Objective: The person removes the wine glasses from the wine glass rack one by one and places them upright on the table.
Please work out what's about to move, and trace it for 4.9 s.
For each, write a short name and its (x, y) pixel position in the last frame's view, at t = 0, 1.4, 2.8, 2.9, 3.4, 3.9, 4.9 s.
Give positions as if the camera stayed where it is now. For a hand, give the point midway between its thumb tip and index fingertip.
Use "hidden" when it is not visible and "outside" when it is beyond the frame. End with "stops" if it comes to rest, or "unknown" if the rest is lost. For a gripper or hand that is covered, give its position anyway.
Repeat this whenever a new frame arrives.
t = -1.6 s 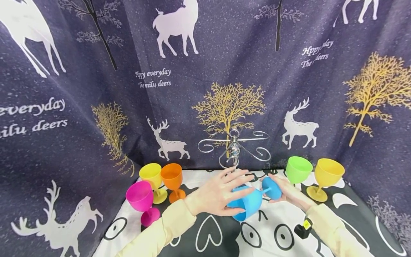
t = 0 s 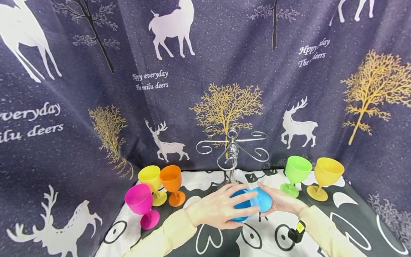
blue plastic wine glass: (247, 203) (206, 203) (179, 202) (178, 202) (171, 206) stops
left hand: (251, 219) (212, 210) (184, 200) (183, 200) (177, 201) (177, 198) (179, 196)
right hand: (255, 190) (265, 147) (247, 153) unknown

